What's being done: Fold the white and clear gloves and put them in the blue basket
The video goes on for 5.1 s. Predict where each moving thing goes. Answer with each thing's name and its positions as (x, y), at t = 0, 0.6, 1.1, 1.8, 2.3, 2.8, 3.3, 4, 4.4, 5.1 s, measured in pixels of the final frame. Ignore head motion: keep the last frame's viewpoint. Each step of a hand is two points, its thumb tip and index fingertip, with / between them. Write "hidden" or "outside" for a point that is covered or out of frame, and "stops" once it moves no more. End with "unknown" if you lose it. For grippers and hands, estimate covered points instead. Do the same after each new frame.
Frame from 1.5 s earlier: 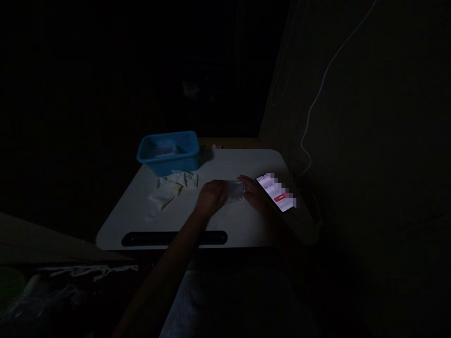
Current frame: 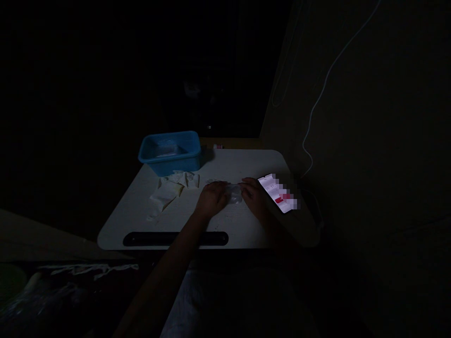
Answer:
left hand: (227, 195)/(230, 185) (223, 191)/(226, 185) (215, 186)/(217, 180) (212, 188)/(216, 185) (234, 204)/(233, 187) (228, 197)/(222, 181) (222, 189)/(217, 177) (225, 191)/(218, 180) (222, 189)/(217, 177) (231, 194)/(229, 184)
right hand: (243, 190)/(235, 186) (243, 190)/(236, 189) (247, 187)/(242, 186) (252, 191)/(244, 189) (246, 191)/(240, 185) (227, 200)/(228, 186) (226, 201)/(233, 186) unknown

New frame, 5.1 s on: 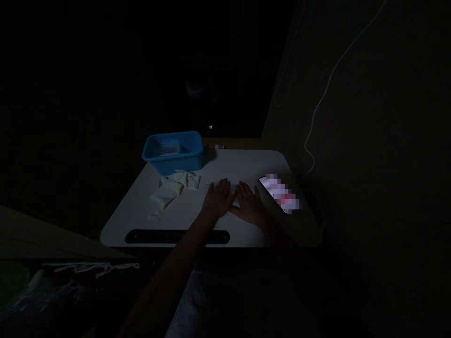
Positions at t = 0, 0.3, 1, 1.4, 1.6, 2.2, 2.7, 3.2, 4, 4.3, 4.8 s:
clear plastic glove: (233, 194) (233, 194) (234, 195) (235, 194) (234, 195) (232, 194) (233, 192) (233, 192) (230, 186) stops
left hand: (233, 193)/(230, 183) (229, 190)/(222, 180) (229, 189)/(222, 177) (234, 194)/(233, 185) (232, 192)/(229, 182) (227, 189)/(216, 179) stops
right hand: (227, 205)/(235, 186) (227, 205)/(235, 186) (227, 206)/(235, 187) (228, 205)/(235, 186) (228, 204)/(235, 187) (227, 205)/(235, 187) (240, 191)/(243, 181) (238, 185)/(239, 188) (241, 185)/(239, 176) (240, 185)/(239, 177) (245, 182)/(243, 178)

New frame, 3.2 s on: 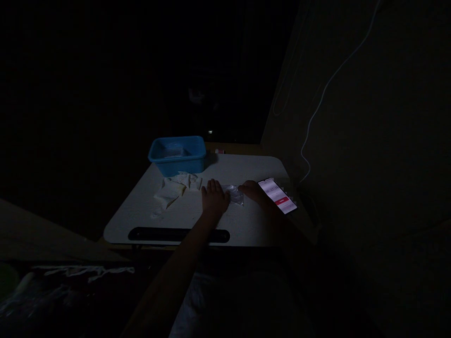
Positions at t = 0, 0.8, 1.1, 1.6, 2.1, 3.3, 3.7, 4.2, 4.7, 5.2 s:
right hand: (238, 188)/(239, 191) (240, 188)/(239, 179) (240, 188)/(239, 180) (245, 185)/(242, 181) (238, 190)/(235, 188) (236, 188)/(233, 188) (234, 190)/(232, 192) (236, 190)/(237, 194) stops

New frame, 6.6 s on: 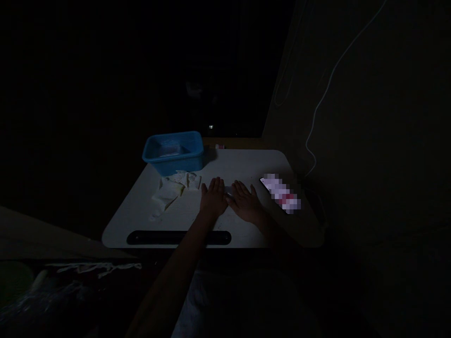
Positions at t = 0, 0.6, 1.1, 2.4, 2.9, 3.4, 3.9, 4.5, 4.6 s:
left hand: (226, 193)/(223, 180) (231, 197)/(235, 185) (230, 198)/(232, 185) unknown

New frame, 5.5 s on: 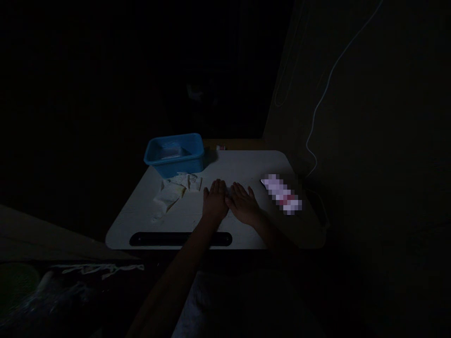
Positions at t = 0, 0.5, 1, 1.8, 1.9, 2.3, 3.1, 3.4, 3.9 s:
left hand: (225, 194)/(223, 182) (231, 197)/(231, 186) (230, 195)/(226, 184) (228, 194)/(223, 182) (228, 194)/(222, 182) unknown
right hand: (226, 198)/(230, 187) (226, 198)/(229, 187) (227, 198)/(229, 188) (234, 194)/(234, 186) (238, 193)/(236, 187) (238, 193)/(234, 189) (241, 193)/(238, 185) (240, 192)/(236, 186) (241, 189)/(238, 182)

